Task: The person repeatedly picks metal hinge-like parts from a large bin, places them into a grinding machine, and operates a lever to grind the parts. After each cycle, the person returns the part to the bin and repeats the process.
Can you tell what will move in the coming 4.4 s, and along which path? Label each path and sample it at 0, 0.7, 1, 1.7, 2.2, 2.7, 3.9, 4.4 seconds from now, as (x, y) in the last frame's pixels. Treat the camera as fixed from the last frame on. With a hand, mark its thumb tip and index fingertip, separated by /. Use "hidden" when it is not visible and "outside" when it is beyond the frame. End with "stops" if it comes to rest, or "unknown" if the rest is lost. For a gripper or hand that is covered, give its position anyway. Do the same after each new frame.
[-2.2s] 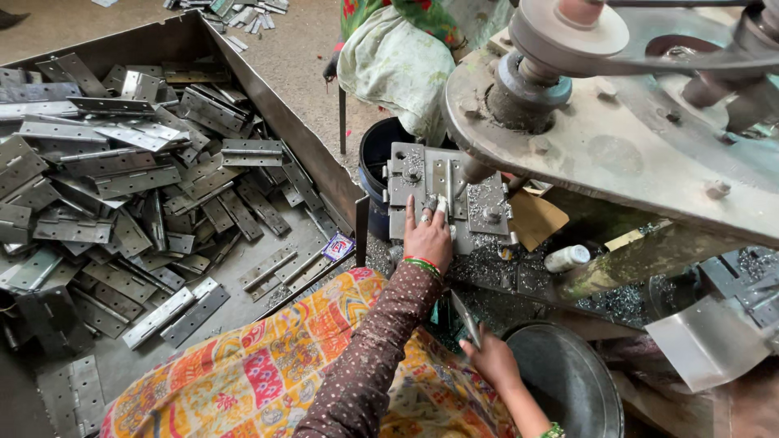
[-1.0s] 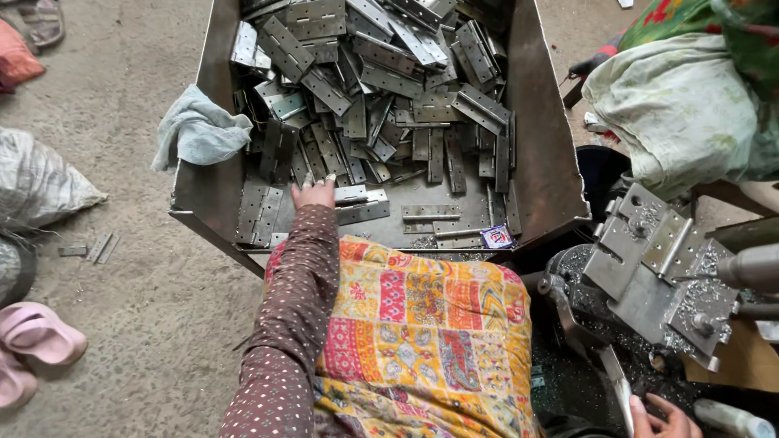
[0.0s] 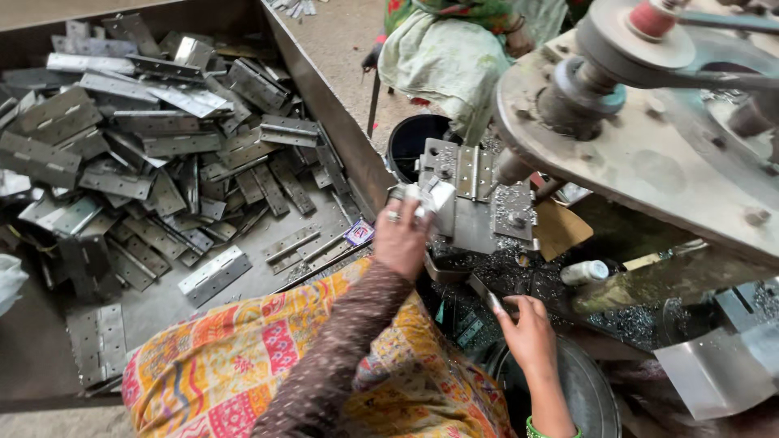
steel machine lever handle: (491, 299) (492, 301) (494, 302) (488, 300) (489, 299) (487, 308) (504, 312) (504, 312)
brownish steel hinge: (475, 173) (475, 173) (475, 173) (478, 146) hidden hidden hidden hidden
shiny steel hinge: (426, 198) (472, 215) (476, 213) (474, 195) (480, 188) (479, 182) (500, 248) (462, 213)
left hand: (424, 237)/(426, 211) (468, 247)/(462, 231) (476, 245)/(465, 228) (467, 228)/(463, 218) (470, 230)/(465, 228) (467, 222)/(464, 217) (497, 254)/(497, 250) (456, 233)/(441, 207)
right hand: (499, 310)/(509, 301) (494, 312)/(506, 303) (494, 315)/(506, 305) (485, 325)/(502, 323) (484, 327)/(504, 323) (480, 329)/(500, 328) (530, 299)/(544, 290) (525, 301)/(539, 292)

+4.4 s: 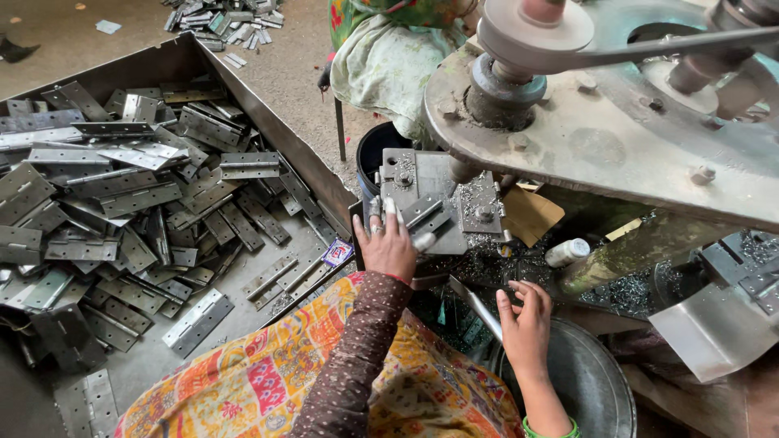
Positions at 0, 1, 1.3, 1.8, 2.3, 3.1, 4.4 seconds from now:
steel machine lever handle: (480, 309) (472, 299) (468, 318) (467, 321) (469, 312) (487, 309) (492, 308)
shiny steel hinge: (422, 219) (439, 210) (438, 200) (439, 189) (435, 175) (424, 181) (424, 181)
left hand: (422, 240)/(403, 216) (438, 241)/(434, 223) (436, 233)/(432, 218) (437, 229)/(436, 223) (432, 218)/(430, 215) (190, 321)/(184, 313) (208, 304)/(196, 296)
right hand: (499, 296)/(512, 286) (471, 329)/(491, 318) (466, 340)/(482, 336) (465, 339)/(482, 339) (467, 335)/(485, 332) (498, 305)/(511, 296) (505, 303)/(517, 299)

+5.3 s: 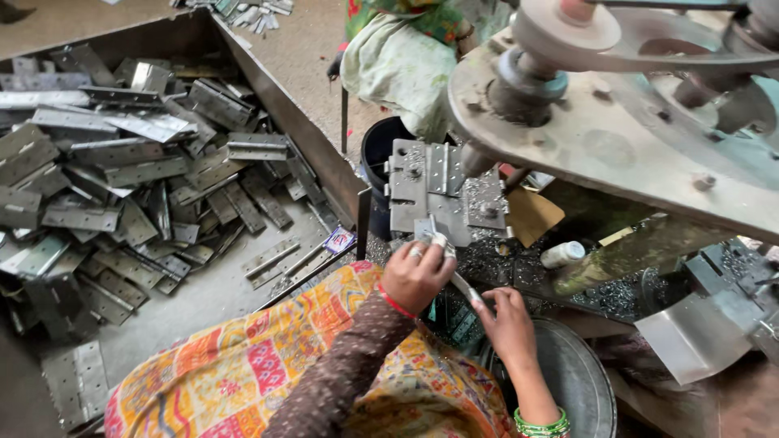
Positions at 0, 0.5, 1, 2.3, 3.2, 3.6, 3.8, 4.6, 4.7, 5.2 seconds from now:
steel machine lever handle: (469, 293) (470, 294) (471, 299) (470, 299) (479, 305) (473, 297) (476, 299) (467, 310) stops
shiny steel hinge: (446, 169) (446, 169) (446, 148) hidden hidden hidden hidden hidden hidden hidden
grey steel hinge: (432, 237) (446, 207) (447, 201) (445, 163) (475, 250) (419, 194) (430, 202) (447, 207) (449, 203) (443, 193)
left hand: (444, 264)/(444, 258) (438, 237)/(434, 227) (442, 234)/(439, 225) (438, 201)/(435, 202) (457, 256)/(456, 251) (444, 222)/(441, 208) (432, 214)/(411, 188) (451, 245)/(439, 225) (447, 243)/(438, 226) (441, 226)/(435, 212)
right hand: (476, 301)/(488, 294) (471, 307)/(486, 298) (467, 323)/(486, 316) (466, 324)/(485, 324) (497, 288)/(509, 280) (493, 290)/(504, 281) (493, 291)/(505, 283) (462, 322)/(482, 316) (459, 326)/(480, 317) (463, 328)/(480, 325)

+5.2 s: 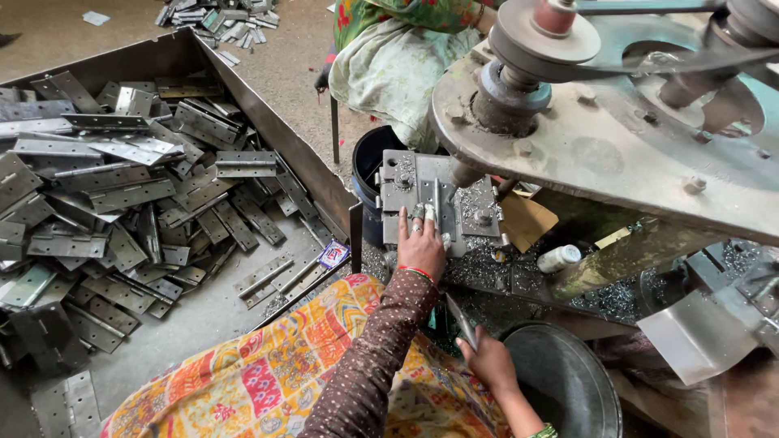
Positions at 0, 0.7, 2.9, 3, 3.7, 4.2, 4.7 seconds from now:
steel machine lever handle: (461, 321) (464, 314) (490, 303) (490, 303) (494, 308) (493, 305) (467, 306)
grey steel hinge: (436, 204) (443, 187) (431, 184) stops
silver steel hinge: hidden hidden (214, 290) (214, 291) (211, 299) (219, 298) (305, 249)
left hand: (435, 237)/(428, 224) (440, 231)/(437, 227) (209, 296)/(206, 284) (208, 298)/(202, 285) (190, 309)/(188, 289) (208, 308)/(213, 294) (281, 280)/(284, 252)
right hand: (458, 339)/(476, 336) (461, 340)/(478, 335) (507, 289)/(515, 289) (509, 292)/(517, 292) (510, 301)/(521, 300) (509, 296)/(519, 294) (479, 304)/(489, 299)

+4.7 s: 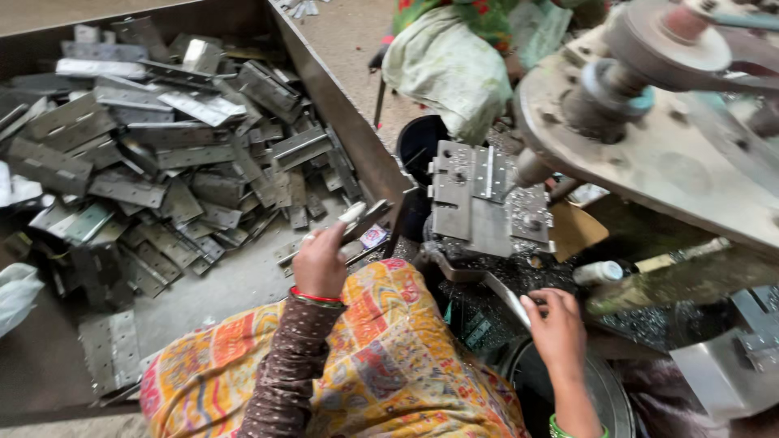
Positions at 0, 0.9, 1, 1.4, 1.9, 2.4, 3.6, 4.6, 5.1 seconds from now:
steel machine lever handle: (510, 301) (510, 298) (512, 298) (512, 296) (495, 314) (504, 299) (502, 302) (524, 306) (521, 301)
grey steel hinge: (489, 173) (489, 173) (489, 173) (489, 173) (493, 154) hidden hidden hidden hidden
silver steel hinge: (363, 224) (456, 217) (456, 214) (489, 218) (489, 209) (489, 202) (487, 172) (515, 255) (470, 191)
left hand: (335, 251)/(343, 224) (441, 256)/(440, 225) (443, 249)/(434, 219) (490, 254)/(479, 232) (491, 242)/(478, 218) (482, 236)/(480, 218) (477, 207)/(473, 210) (500, 271)/(506, 261) (472, 205)/(467, 199)
right hand: (525, 300)/(534, 296) (519, 300)/(528, 292) (519, 300)/(529, 295) (519, 300)/(529, 294) (491, 332)/(502, 336) (500, 321)/(521, 318) (494, 327)/(515, 325) (544, 293)/(558, 284) (536, 295)/(548, 289)

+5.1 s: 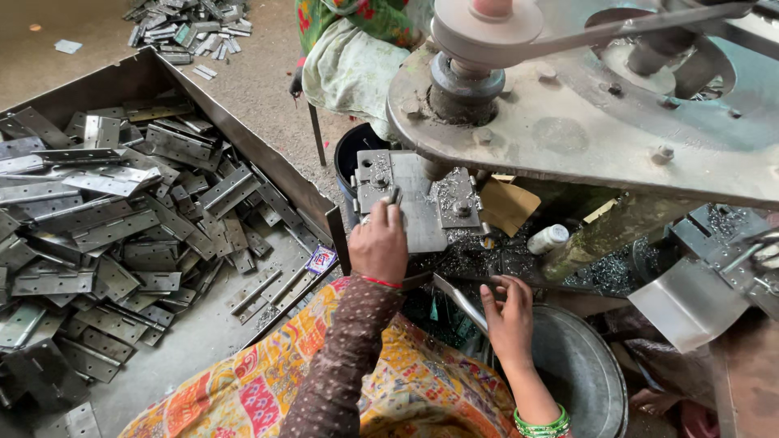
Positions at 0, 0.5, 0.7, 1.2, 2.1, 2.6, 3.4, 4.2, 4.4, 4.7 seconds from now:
steel machine lever handle: (463, 303) (462, 304) (459, 305) (452, 314) (454, 306) (460, 305) (453, 319) (465, 316) stops
silver steel hinge: (392, 206) (406, 227) (417, 225) (416, 218) (414, 187) (416, 185) (415, 176) (393, 249) stops
left hand: (396, 219)/(391, 214) (411, 262)/(395, 236) (429, 255)/(417, 235) (421, 251)/(413, 234) (418, 223)/(417, 219) (416, 222)/(414, 217) (410, 212)/(410, 211) (401, 377)/(403, 352) (405, 392)/(411, 364) (410, 429)/(417, 386)
right hand: (483, 290)/(494, 281) (480, 294)/(490, 283) (474, 296)/(483, 287) (450, 339)/(472, 314) (455, 331)/(476, 318) (458, 331)/(480, 324) (455, 334)/(470, 331) (432, 351)/(424, 337) (434, 362)/(428, 352) (444, 372)/(439, 364)

